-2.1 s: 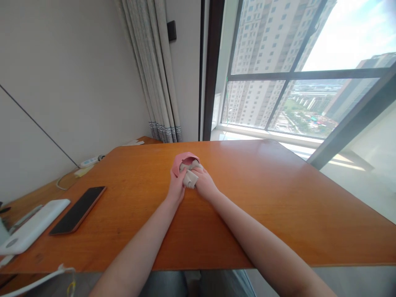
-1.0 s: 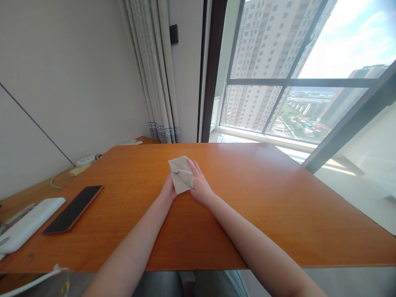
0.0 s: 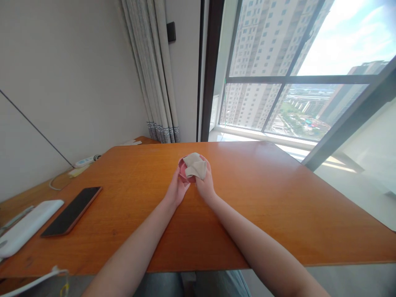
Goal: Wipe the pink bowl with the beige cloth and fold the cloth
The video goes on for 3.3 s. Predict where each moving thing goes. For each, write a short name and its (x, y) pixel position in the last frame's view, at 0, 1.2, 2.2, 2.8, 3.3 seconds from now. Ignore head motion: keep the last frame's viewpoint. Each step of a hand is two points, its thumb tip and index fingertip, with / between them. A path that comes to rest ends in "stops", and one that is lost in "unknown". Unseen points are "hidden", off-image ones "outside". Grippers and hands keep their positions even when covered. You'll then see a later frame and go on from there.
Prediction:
pink bowl: (185, 170) (186, 176) (185, 175) (180, 168) (189, 178)

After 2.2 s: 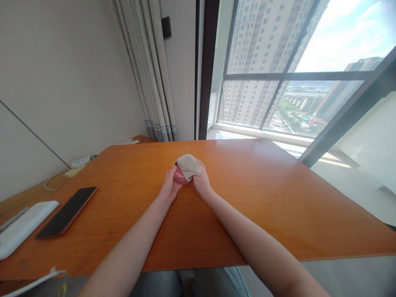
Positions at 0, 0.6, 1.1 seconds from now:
pink bowl: (182, 173) (177, 166) (187, 176)

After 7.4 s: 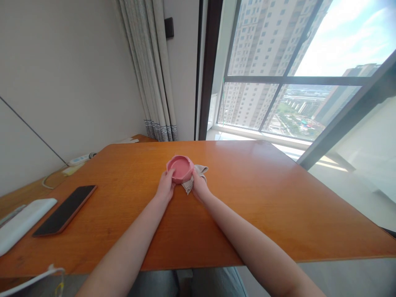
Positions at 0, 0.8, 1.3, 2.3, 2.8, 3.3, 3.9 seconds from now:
pink bowl: (180, 169) (189, 172) (186, 173) (185, 172) (190, 174) (189, 170) (187, 173)
beige cloth: (202, 162) (206, 168) (204, 173) (202, 174) (205, 172) (206, 172) (204, 169)
left hand: (176, 168)/(176, 165) (184, 169)/(186, 169) (182, 169)/(178, 167) (177, 169)/(180, 168) (183, 170)/(183, 168) (179, 165)/(183, 165) (179, 168)/(179, 166)

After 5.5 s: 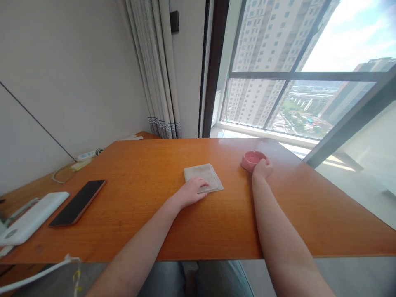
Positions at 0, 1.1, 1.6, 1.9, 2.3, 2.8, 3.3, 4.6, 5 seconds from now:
beige cloth: (204, 177) (187, 172) (196, 171) (199, 172) (196, 174) (192, 172) (186, 172) (190, 174) (197, 182)
left hand: (206, 195)/(211, 188) (157, 167)/(157, 164) (174, 172)/(174, 170) (173, 172)/(168, 171) (172, 170)/(169, 174) (169, 171)/(166, 167) unknown
right hand: (262, 159)/(260, 157) (200, 181)/(197, 173) (203, 180)/(201, 179) (200, 182)/(201, 183) (201, 176)/(206, 167) (200, 175)/(207, 165) (198, 180)/(206, 169) (202, 173)/(201, 167) (197, 176)/(195, 169)

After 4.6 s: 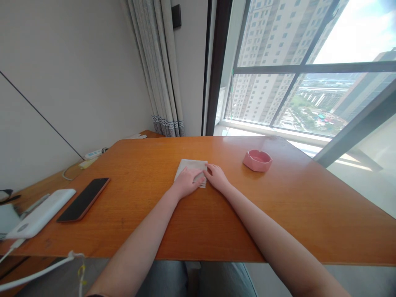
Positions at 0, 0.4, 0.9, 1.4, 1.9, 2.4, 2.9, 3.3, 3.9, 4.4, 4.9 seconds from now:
pink bowl: (257, 161) (257, 161) (257, 161) (257, 161) (257, 161) (257, 161) (257, 161) (257, 161) (228, 154) (166, 161) (137, 163)
beige cloth: (192, 172) (198, 180) (201, 179) (237, 186) (281, 195) stops
left hand: (202, 179)/(203, 171) (197, 172)/(196, 168) (194, 173)/(188, 166) (195, 176)/(190, 168) (194, 177)/(190, 168) (194, 176)/(194, 167) (196, 173)/(196, 166) (198, 174)/(197, 166) (201, 173)/(201, 160) (173, 172)/(168, 171) (147, 168)/(142, 165)
right hand: (204, 171)/(203, 165) (199, 174)/(197, 167) (199, 183)/(204, 176) unknown

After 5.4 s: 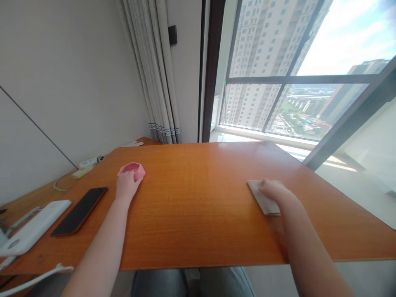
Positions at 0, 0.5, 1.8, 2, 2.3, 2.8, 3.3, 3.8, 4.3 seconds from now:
pink bowl: (132, 172) (132, 173) (132, 173) (132, 173) (132, 173) (132, 173) (137, 170) (196, 168) (202, 173)
beige cloth: (241, 199) (202, 198) (114, 204) stops
left hand: (142, 177)/(136, 174) (200, 206)/(203, 195) (199, 178)/(200, 172) (197, 179)/(199, 172) (198, 179)/(199, 172) (154, 168)/(148, 159) (147, 169)/(142, 170) (200, 179)/(198, 178) (205, 186)/(205, 184)

